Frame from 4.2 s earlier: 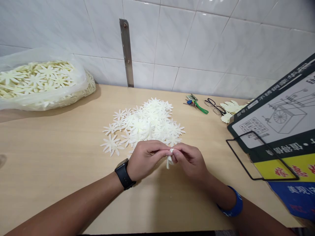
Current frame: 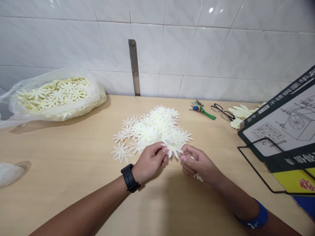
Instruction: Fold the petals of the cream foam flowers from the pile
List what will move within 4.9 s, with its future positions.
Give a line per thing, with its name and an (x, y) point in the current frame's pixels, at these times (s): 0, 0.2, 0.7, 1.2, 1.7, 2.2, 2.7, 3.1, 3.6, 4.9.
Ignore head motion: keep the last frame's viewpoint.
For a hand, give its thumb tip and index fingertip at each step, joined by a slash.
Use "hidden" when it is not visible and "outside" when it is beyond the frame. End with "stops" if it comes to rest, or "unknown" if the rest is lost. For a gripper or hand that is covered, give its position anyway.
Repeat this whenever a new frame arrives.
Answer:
stack of cream foam flowers: (198, 174) (195, 175) (199, 179) (199, 180) (192, 162) hidden hidden hidden (189, 164) hidden
cream foam flower: (172, 148) (176, 155) (181, 152) (178, 154) (175, 157) (176, 163) (174, 165) (174, 164) (173, 162) (181, 161)
left hand: (170, 148)/(166, 160) (172, 155)/(170, 167) (175, 152)/(174, 168) (177, 156)/(177, 154) (173, 154)/(174, 157) (176, 158)/(172, 166) (175, 155)/(169, 170) (175, 155)/(167, 168) (175, 154)/(167, 167) (180, 162)/(181, 160)
right hand: (180, 156)/(185, 160) (177, 157)/(176, 155) (181, 153)/(190, 169) (178, 155)/(191, 170) (177, 155)/(178, 156) (176, 159)/(179, 164) (175, 161)/(181, 175) (176, 160)/(181, 172) (174, 159)/(179, 164) (184, 160)/(180, 162)

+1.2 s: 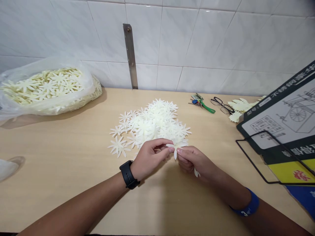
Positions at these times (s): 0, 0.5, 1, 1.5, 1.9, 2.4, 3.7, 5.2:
stack of cream foam flowers: (197, 172) (190, 155) hidden hidden hidden (187, 157) hidden (197, 155)
cream foam flower: (177, 147) (173, 151) (174, 156) (172, 158) (172, 157) (171, 156) (179, 155) (176, 156)
left hand: (175, 149)/(175, 147) (172, 147)/(172, 151) (174, 151)/(170, 160) (174, 149)/(167, 163) (173, 149)/(165, 162) (173, 147)/(165, 161) (178, 155)/(179, 153) (180, 155)/(176, 152)
right hand: (176, 148)/(189, 163) (175, 149)/(176, 150) (175, 152)/(177, 158) (173, 155)/(179, 168) (175, 153)/(179, 165) (172, 153)/(177, 157) (182, 153)/(178, 155) (181, 151)/(179, 152)

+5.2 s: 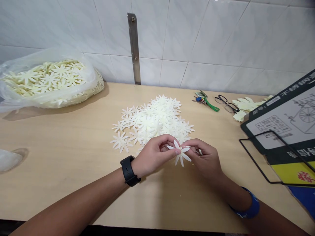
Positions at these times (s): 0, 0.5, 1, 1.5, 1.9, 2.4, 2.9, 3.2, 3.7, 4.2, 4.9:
stack of cream foam flowers: (200, 152) (199, 152) (198, 154) (202, 154) (197, 155) (195, 153) (194, 162) (196, 162) (200, 155) (202, 150) (189, 161)
cream foam flower: (180, 153) (177, 152) (181, 155) (180, 154) (180, 156) (180, 155) (177, 149) (177, 145) (181, 133) hidden hidden
left hand: (184, 151)/(180, 149) (183, 153)/(183, 147) (182, 156)/(185, 153) (183, 153)/(183, 151) (180, 153)/(184, 152) (179, 153)/(183, 151) (181, 150)/(179, 147) (177, 142)/(175, 145) (144, 115)/(144, 118) (168, 137)/(168, 141) (186, 159)/(191, 153)
right hand: (185, 148)/(182, 149) (184, 149)/(182, 149) (183, 151)/(180, 151) (185, 150)/(191, 155) (181, 150)/(183, 157) (180, 149)/(180, 153) (179, 146)/(180, 150) (181, 145)/(181, 147) (186, 134)/(188, 139) (200, 127)/(190, 131) (184, 142)/(170, 136)

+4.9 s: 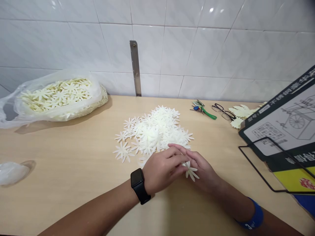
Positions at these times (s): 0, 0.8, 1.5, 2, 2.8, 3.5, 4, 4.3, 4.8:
stack of cream foam flowers: (190, 170) (192, 175) (178, 163) (165, 144) (158, 152) (162, 158) stops
cream foam flower: hidden hidden hidden (179, 149) (176, 152) (179, 163) (181, 164) (179, 163) (177, 167)
left hand: (186, 167)/(191, 162) (188, 170)/(191, 172) (178, 153)/(176, 155) (163, 136)/(158, 138) (165, 147)/(170, 148) (179, 157)/(182, 160) (178, 157)/(179, 161) (176, 158)/(177, 161) (178, 158)/(179, 163)
right hand: (183, 151)/(170, 145) (185, 154)/(170, 150) (181, 157)/(179, 155) (186, 148)/(186, 151) (182, 152)/(184, 156) (185, 156)/(182, 160) (180, 156)/(181, 159) (178, 158)/(180, 159) (178, 160)/(182, 163)

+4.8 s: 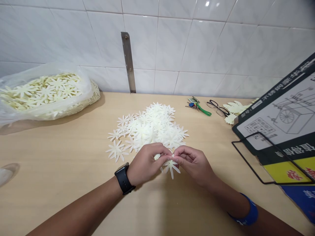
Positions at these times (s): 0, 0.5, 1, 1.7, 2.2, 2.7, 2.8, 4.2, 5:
stack of cream foam flowers: (157, 157) (157, 157) (157, 157) (157, 156) (158, 155) (157, 154) (157, 155) (157, 155) (154, 151)
cream foam flower: (171, 165) (171, 166) (173, 162) (173, 164) (171, 163) (170, 163) (170, 164) (175, 157) (181, 142)
left hand: (172, 156)/(174, 161) (171, 157)/(173, 162) (170, 155)/(172, 158) (170, 155)/(172, 159) (171, 154)/(171, 158) (170, 153)/(171, 157) (171, 153)/(171, 156) (175, 154)/(174, 158) (168, 148)/(167, 153)
right hand: (172, 158)/(177, 161) (172, 159)/(175, 162) (173, 157)/(176, 162) (172, 159)/(175, 164) (172, 157)/(170, 162) (172, 156)/(170, 160) (171, 156)/(170, 160) (178, 155)/(174, 158) (186, 140)/(186, 142)

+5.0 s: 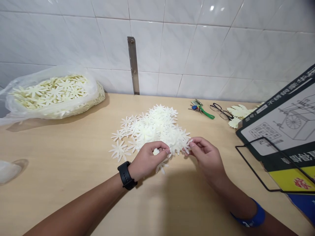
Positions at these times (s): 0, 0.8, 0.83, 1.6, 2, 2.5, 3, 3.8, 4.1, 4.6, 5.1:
stack of cream foam flowers: (156, 152) (144, 138) (142, 137) (153, 145) (157, 146) (166, 145) (169, 149) (165, 156) stops
cream foam flower: (183, 144) (185, 123) (183, 122) (175, 139) (181, 132) hidden hidden hidden hidden hidden hidden
left hand: (170, 150)/(169, 155) (157, 133)/(154, 139) (156, 132)/(153, 138) (160, 139)/(162, 145) (161, 139)/(162, 135) (165, 143)/(166, 140) (169, 146)/(168, 142) (167, 148)/(171, 147) (168, 149)/(170, 147) (167, 149)/(169, 144) (167, 148)/(168, 145)
right hand: (189, 143)/(189, 145) (191, 121)/(191, 121) (186, 124)/(185, 124) (171, 134)/(178, 145) (176, 132)/(176, 122) (169, 146)/(168, 142) (173, 144)/(168, 145) (168, 152)/(164, 149) stops

